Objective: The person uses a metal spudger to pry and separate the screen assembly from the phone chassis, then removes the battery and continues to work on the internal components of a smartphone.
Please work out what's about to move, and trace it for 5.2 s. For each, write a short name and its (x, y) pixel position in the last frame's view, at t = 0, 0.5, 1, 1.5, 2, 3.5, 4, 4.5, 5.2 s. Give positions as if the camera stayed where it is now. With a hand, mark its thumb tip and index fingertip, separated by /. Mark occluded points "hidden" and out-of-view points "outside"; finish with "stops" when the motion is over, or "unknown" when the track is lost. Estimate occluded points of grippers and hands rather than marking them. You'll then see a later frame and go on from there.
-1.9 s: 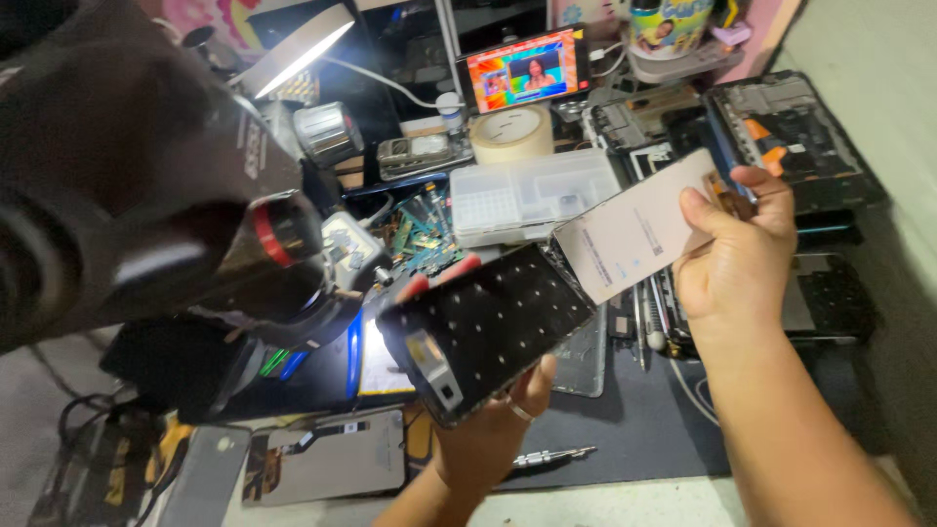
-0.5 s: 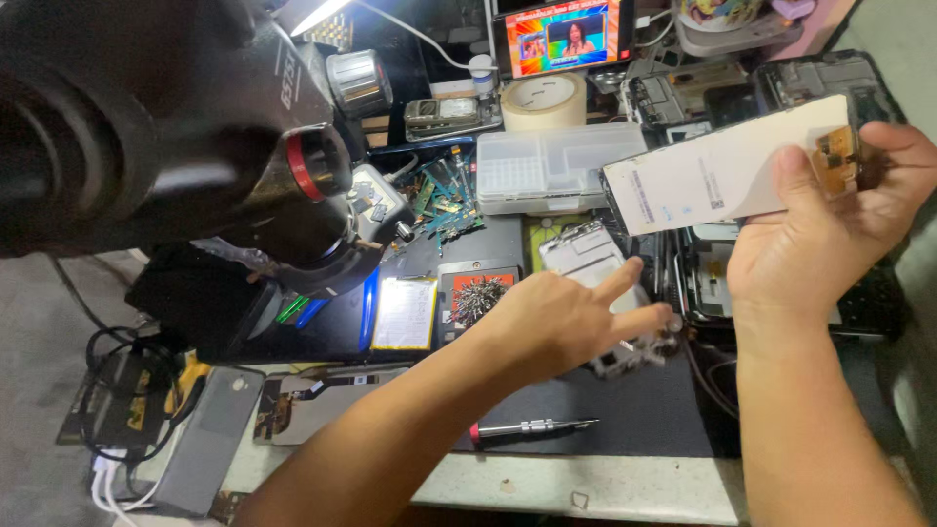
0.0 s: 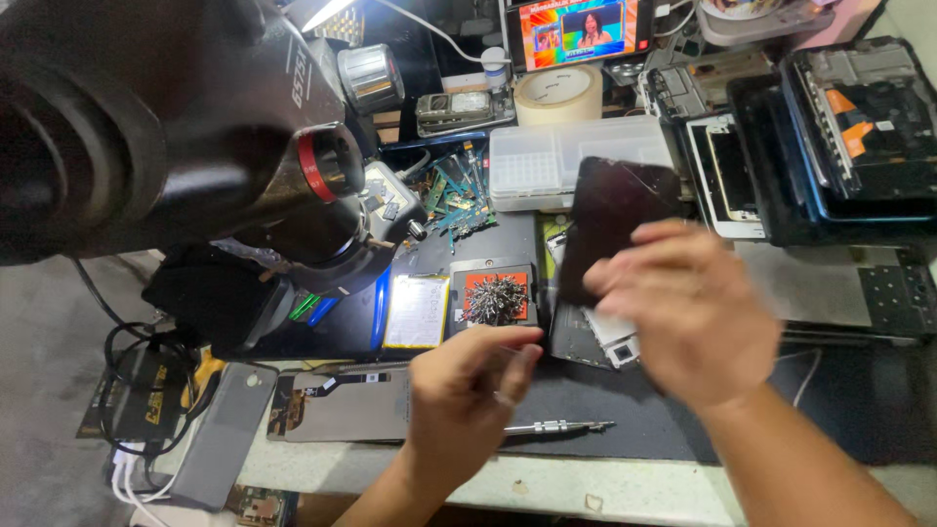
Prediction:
phone screen panel with white backing: (615, 234) (475, 373) (352, 428) (359, 416) (362, 407) (362, 395) stops
phone chassis with black dotted face and silver reverse: (612, 325) (612, 325) (612, 325) (612, 325) (600, 289) (654, 171) (644, 176) (648, 170) (614, 197)
thin metal spudger: hidden (368, 394) (319, 517) (328, 510) (332, 478) (579, 312) (576, 323) (588, 335) (574, 373)
left hand: (531, 355)/(530, 335) (418, 406)/(416, 407) (270, 503)/(290, 443) (306, 462)/(306, 430) (289, 467)/(315, 415) (567, 287)/(578, 270) (579, 285)/(577, 269) (565, 308)/(587, 277) (591, 290)/(582, 265)
right hand: (617, 292)/(619, 300) (506, 431)/(484, 433) (610, 258)/(625, 252) (621, 250)/(643, 231) (584, 330)/(620, 255) (706, 165)/(618, 177) (703, 171)/(618, 183) (711, 159)/(626, 170) (628, 263)/(655, 168)

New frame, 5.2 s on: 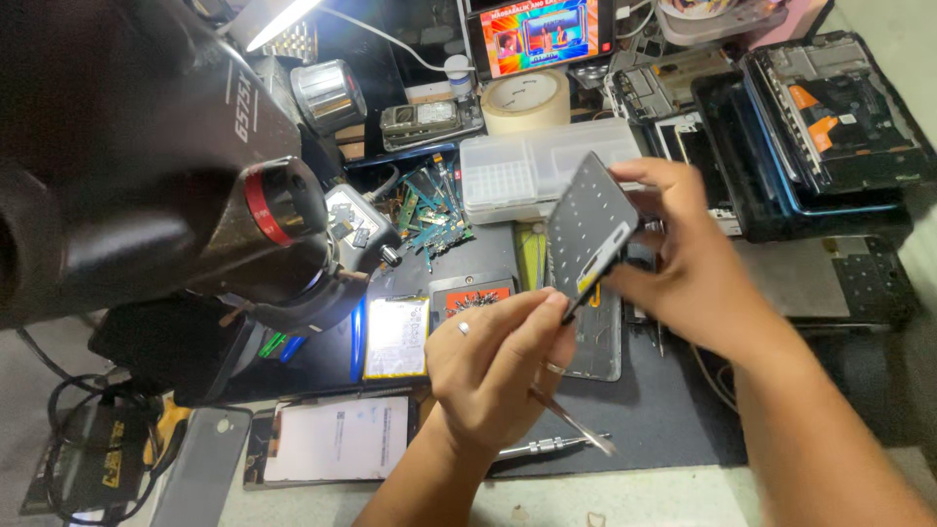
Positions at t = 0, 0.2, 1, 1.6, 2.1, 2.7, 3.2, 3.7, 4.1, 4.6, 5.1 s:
phone chassis with black dotted face and silver reverse: (590, 234) (576, 246) (718, 181) (730, 254) (742, 286) (739, 312) (744, 318) (746, 320) (745, 321) (746, 329) (748, 330)
thin metal spudger: (559, 413) (544, 414) (475, 355) (512, 363) (537, 382) (541, 377) (556, 385) (559, 382) (558, 382) (552, 370) (555, 370)
left hand: (569, 317)/(557, 294) (569, 309)/(551, 298) (529, 319)/(555, 301) (562, 301)/(547, 276) (592, 305)/(587, 295) (590, 300)/(582, 294) (596, 307)/(590, 290) (598, 301)/(594, 284) stops
right hand: (602, 276)/(621, 178) (552, 275)/(600, 171) (687, 238)/(627, 152) (599, 319)/(648, 191) (593, 324)/(658, 218) (582, 325)/(653, 234) (582, 323)/(654, 238) (580, 323)/(635, 245) (581, 324)/(633, 248) (581, 326)/(639, 251) (581, 321)/(642, 254)

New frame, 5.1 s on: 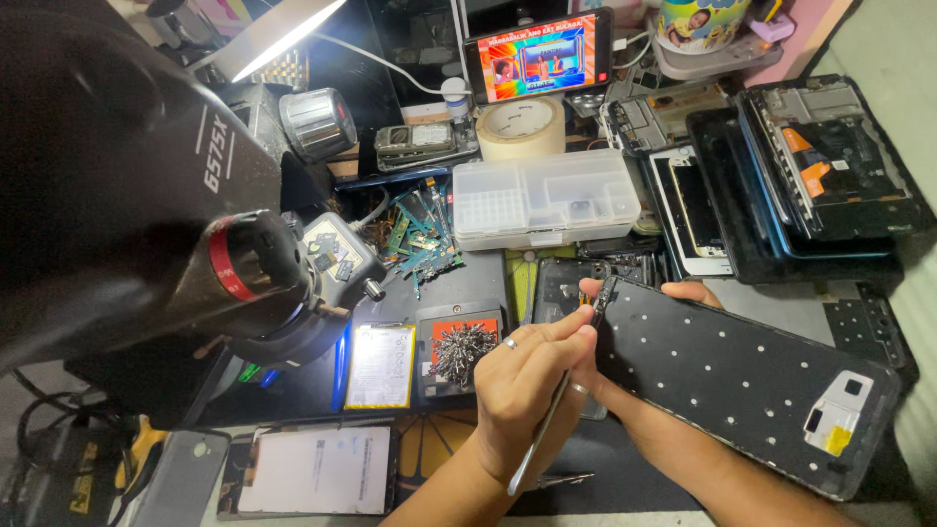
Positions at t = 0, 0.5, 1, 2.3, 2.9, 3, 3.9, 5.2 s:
thin metal spudger: (545, 419) (547, 414) (548, 415) (551, 412) (549, 414) (551, 415) (553, 416) (555, 388)
left hand: (587, 344)/(584, 335) (593, 340)/(585, 339) (593, 341)/(586, 333) (593, 338)/(587, 332) (593, 337)/(585, 336) (596, 342)/(587, 334) (588, 349)/(588, 332) (566, 365)/(570, 347)
right hand: (573, 362)/(637, 297) (577, 353)/(643, 293) (581, 360)/(649, 297) (577, 370)/(630, 299) (576, 371)/(609, 304) (576, 371)/(628, 302) (573, 377)/(644, 301) (569, 401)/(612, 311)

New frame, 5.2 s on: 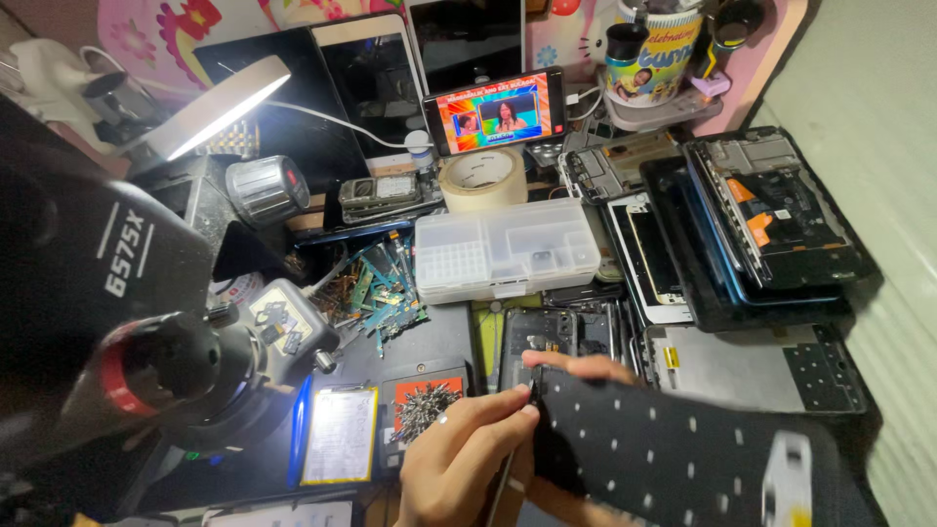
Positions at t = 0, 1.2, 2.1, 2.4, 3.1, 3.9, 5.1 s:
phone chassis with black dotted face and silver reverse: (681, 457) (658, 441) (662, 429) (660, 426) (660, 436) (655, 411) (661, 415)
thin metal spudger: (505, 471) (496, 500) (495, 502) (496, 498) (493, 496) (477, 491) (490, 498)
left hand: (517, 443)/(519, 424) (514, 440)/(517, 415) (522, 413)/(523, 402) (520, 414)/(523, 401) (524, 415)/(522, 406) (510, 414)/(511, 405) (520, 411)/(520, 408)
right hand: (522, 482)/(563, 381) (516, 485)/(552, 380) (513, 460)/(555, 351) (514, 458)/(556, 349) (507, 461)/(551, 356) (514, 464)/(544, 354) (514, 467)/(549, 353)

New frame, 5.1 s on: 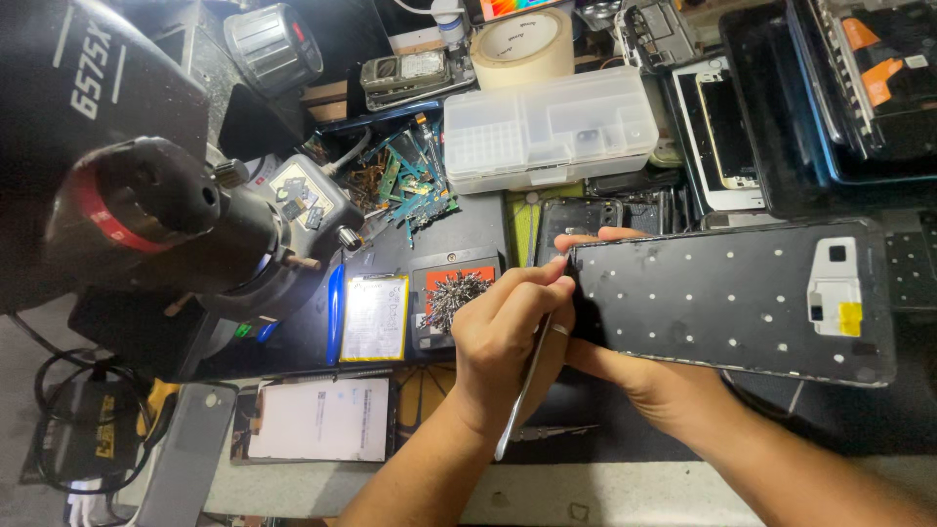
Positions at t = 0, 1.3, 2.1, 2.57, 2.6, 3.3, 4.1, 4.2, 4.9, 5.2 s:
phone chassis with black dotted face and silver reverse: (728, 300) (737, 301) (745, 279) (813, 149) (812, 146) (807, 150) (766, 161) (767, 165) (760, 146) (720, 176)
dark phone back cover with orange flex cable: (571, 220) (571, 220) (571, 220) (571, 220) (571, 220) (537, 272) (542, 298) (537, 267) (547, 300) (578, 298)
thin metal spudger: (527, 373) (516, 366) (519, 377) (540, 436) (539, 435) (518, 398) (499, 364) (444, 388) (527, 370) (563, 389)
left hand: (564, 292)/(563, 287) (567, 292)/(561, 293) (564, 285)/(561, 284) (617, 378)/(564, 360) (633, 392)/(577, 373) (521, 353)/(501, 362) (530, 374)/(519, 384) (519, 372)/(507, 383) (542, 379)/(525, 389) (567, 380)/(548, 384)
right hand: (555, 349)/(600, 235) (565, 343)/(610, 231) (577, 348)/(600, 228) (691, 238)/(692, 164) (695, 231)/(693, 162) (697, 236)/(700, 167) (754, 250)/(689, 156) (750, 245)/(693, 161) (716, 213)/(654, 201) (711, 228)/(665, 208)

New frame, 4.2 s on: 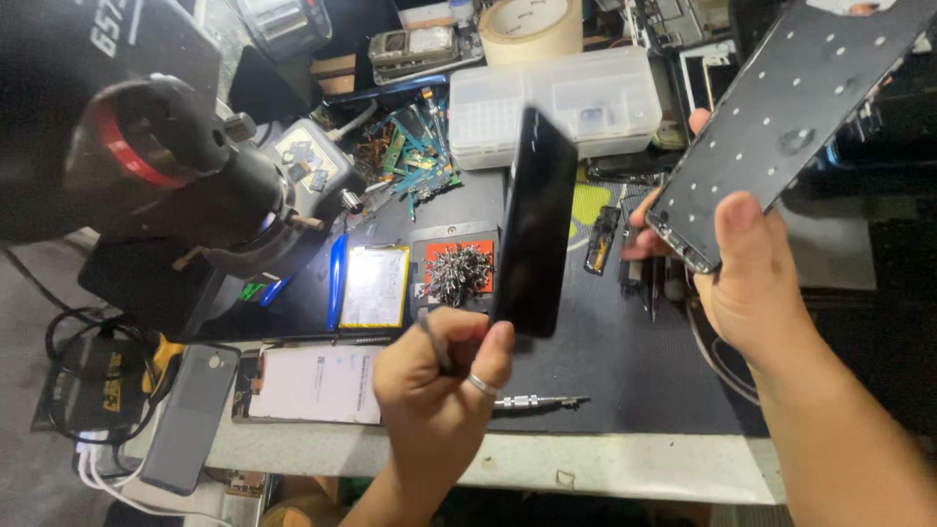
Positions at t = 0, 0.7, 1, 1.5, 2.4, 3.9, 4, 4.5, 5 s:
phone chassis with black dotted face and silver reverse: (776, 124) (770, 105) (726, 138) (739, 118) (740, 153) (596, 198) (596, 198) (614, 182) (581, 198)
dark phone back cover with orange flex cable: (534, 227) (543, 261) (574, 258) (582, 182) (581, 217) (526, 247) (523, 243) (693, 156) (647, 157)
thin metal spudger: (436, 344) (519, 330) (554, 348) (648, 343) (656, 376) (658, 366) (658, 368) (582, 296) (573, 284)
left hand: (512, 331)/(500, 341) (534, 339)/(517, 348) (559, 340)/(540, 342) (596, 330)/(577, 341) (603, 364)/(577, 372) (594, 350)/(576, 368) (599, 351)/(577, 366) (632, 315)/(526, 202) (614, 316)/(511, 173)
right hand: (752, 201)/(700, 125) (720, 175)/(657, 165) (714, 192)/(668, 172) (692, 188)/(694, 160) (747, 167)/(626, 166) (627, 224)/(629, 205) (636, 225)/(630, 207) (647, 219)/(639, 193) (605, 264)/(605, 227)

